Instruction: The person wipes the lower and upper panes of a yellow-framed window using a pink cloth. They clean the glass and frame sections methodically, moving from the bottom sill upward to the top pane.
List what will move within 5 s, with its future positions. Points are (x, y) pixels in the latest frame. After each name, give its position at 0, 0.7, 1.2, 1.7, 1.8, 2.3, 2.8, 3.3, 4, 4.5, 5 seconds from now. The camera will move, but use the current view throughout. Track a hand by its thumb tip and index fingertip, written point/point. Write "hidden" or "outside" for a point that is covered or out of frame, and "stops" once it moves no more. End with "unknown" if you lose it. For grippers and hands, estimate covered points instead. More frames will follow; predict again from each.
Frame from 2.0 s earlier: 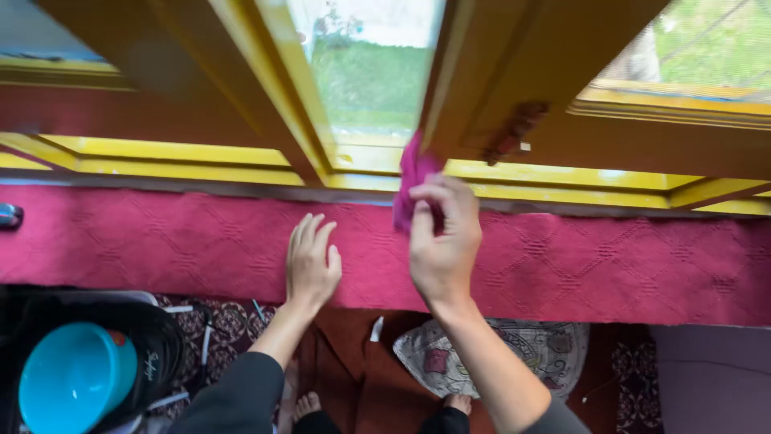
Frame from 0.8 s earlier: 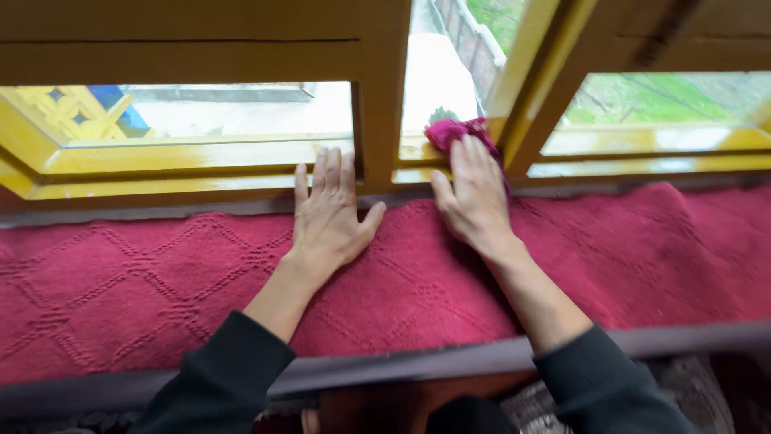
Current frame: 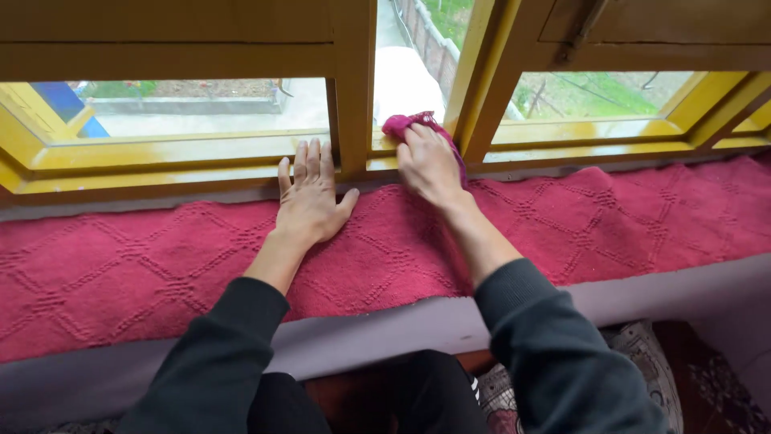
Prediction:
pink cleaning cloth: (417, 130) (407, 126) (394, 127) (392, 130) (414, 122) (388, 134) (269, 140) (60, 95) (150, 118) (199, 112) (297, 98)
left hand: (358, 195)/(326, 145) (357, 196)/(327, 146) (360, 194)/(330, 143) (357, 192)/(328, 142) (360, 191)/(331, 143) (359, 190)/(332, 139) (268, 145)/(254, 117) (96, 94)/(55, 88) (164, 129)/(146, 133) (213, 130)/(207, 127) (324, 146)/(331, 115)
right hand: (402, 150)/(399, 142) (411, 155)/(403, 143) (400, 145)/(385, 132) (399, 152)/(386, 138) (411, 144)/(409, 125) (402, 153)/(383, 134) (272, 133)/(265, 122) (300, 149)/(292, 146) (294, 149)/(280, 142) (307, 143)/(293, 135) (328, 124)/(312, 130)

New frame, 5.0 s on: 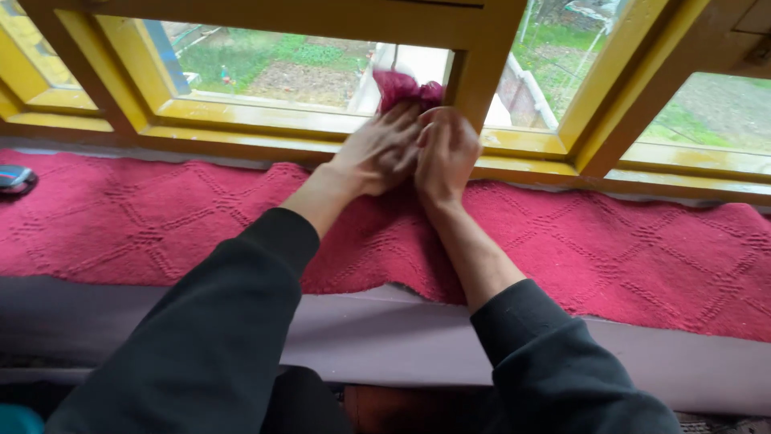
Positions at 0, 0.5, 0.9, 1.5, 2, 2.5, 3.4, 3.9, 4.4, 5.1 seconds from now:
pink cleaning cloth: (407, 93) (354, 76) (282, 46) (255, 40) (338, 59) (392, 88) (254, 58) (307, 56) (355, 62) (188, 40)
left hand: (423, 146)/(436, 116) (389, 114)/(382, 49) (323, 67)/(280, 47) (308, 54)/(263, 42) (362, 97)/(358, 52) (405, 125)/(420, 91) (304, 77)/(259, 58) (322, 86)/(315, 56) (350, 58)/(340, 53) (238, 30)/(201, 30)
right hand: (439, 120)/(420, 124) (503, 114)/(546, 88) (499, 97)/(525, 74) (498, 98)/(526, 75) (494, 98)/(520, 75) (486, 109)/(515, 85) (479, 102)/(515, 82) (472, 98)/(515, 71) (470, 100)/(522, 73) (458, 112)/(518, 73)

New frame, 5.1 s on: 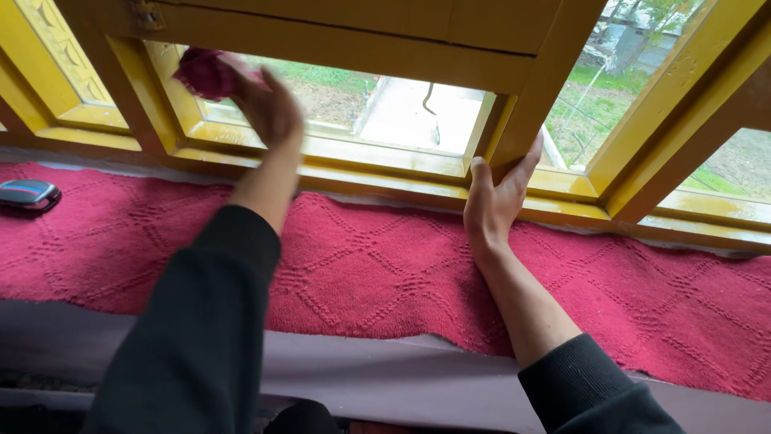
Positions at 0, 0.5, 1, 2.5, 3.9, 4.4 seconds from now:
pink cleaning cloth: (208, 74) (295, 130) (215, 104) (388, 115) (427, 156) (457, 159)
left hand: (259, 66)/(222, 64) (367, 154)/(317, 131) (249, 129)/(202, 115) (410, 172)/(403, 140) (435, 184)/(435, 173) (452, 181)/(450, 176)

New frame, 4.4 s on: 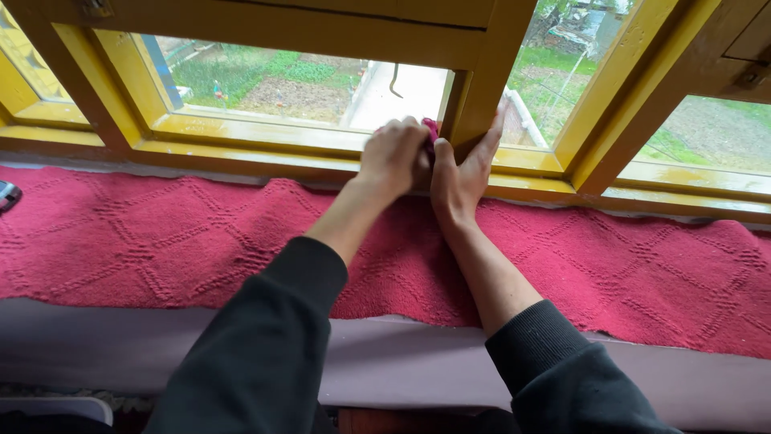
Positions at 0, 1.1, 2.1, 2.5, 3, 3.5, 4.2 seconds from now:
pink cleaning cloth: (429, 133) (426, 96) (375, 87) (374, 86) (298, 65) (348, 101) (368, 91)
left hand: (425, 154)/(423, 149) (432, 127)/(419, 128) (411, 117)/(385, 73) (387, 120)/(385, 85) (355, 98)/(324, 80) (360, 132)/(347, 100) (385, 119)/(379, 86)
right hand: (441, 140)/(504, 101) (440, 146)/(496, 113) (440, 147)/(498, 110) (409, 153)/(397, 100) (403, 115)/(431, 83) (401, 131)/(402, 79) (403, 158)/(419, 88)

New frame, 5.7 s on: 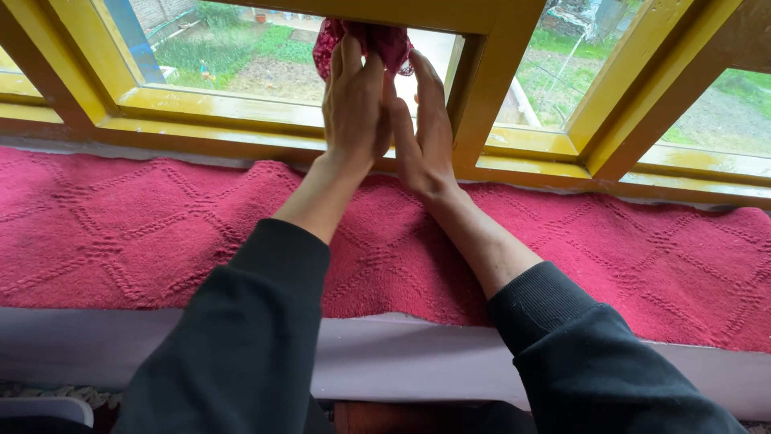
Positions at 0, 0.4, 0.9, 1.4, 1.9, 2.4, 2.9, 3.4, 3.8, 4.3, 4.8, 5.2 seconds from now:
pink cleaning cloth: (364, 48) (276, 39) (296, 55) (279, 52) (324, 82) (301, 61) (295, 59) (331, 91) (327, 90) (323, 69) (312, 73) (200, 54)
left hand: (384, 80)/(378, 79) (305, 84)/(296, 67) (323, 105)/(317, 72) (314, 80)/(288, 66) (346, 114)/(327, 86) (315, 83)/(297, 76) (319, 88)/(298, 81) (340, 122)/(330, 97) (346, 115)/(332, 97) (321, 88)/(312, 77) (320, 99)/(308, 90) (232, 69)/(223, 80)

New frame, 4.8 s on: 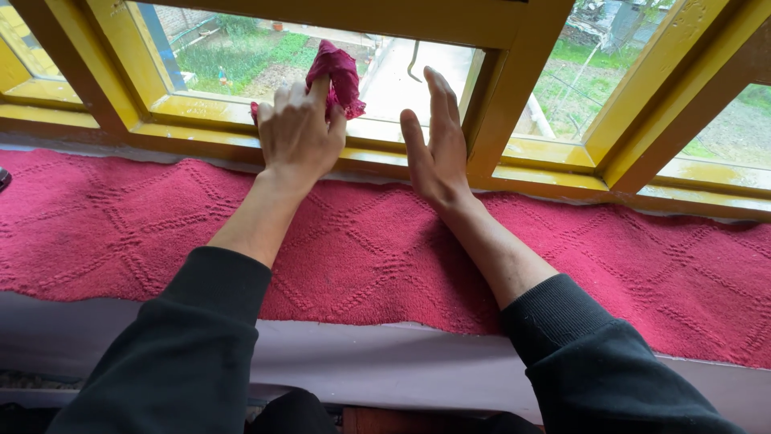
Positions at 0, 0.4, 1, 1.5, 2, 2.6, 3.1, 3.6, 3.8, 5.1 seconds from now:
pink cleaning cloth: (330, 82) (226, 62) (248, 57) (335, 75) (178, 56) (385, 119) (382, 123) (329, 113) (391, 123) (595, 65)
left hand: (338, 106)/(326, 97) (255, 77)/(246, 87) (290, 84)/(248, 56) (365, 128)/(356, 102) (232, 79)/(208, 79) (380, 128)/(379, 129) (376, 141)/(379, 134) (328, 121)/(322, 123) (408, 154)/(411, 146) (374, 135)/(375, 107)
right hand: (408, 111)/(425, 67) (405, 111)/(424, 69) (407, 115)/(421, 75) (406, 113)/(419, 74) (410, 117)/(422, 77) (405, 124)/(423, 77) (402, 121)/(420, 75) (407, 115)/(418, 78) (408, 117)/(419, 80) (615, 77)/(590, 75)

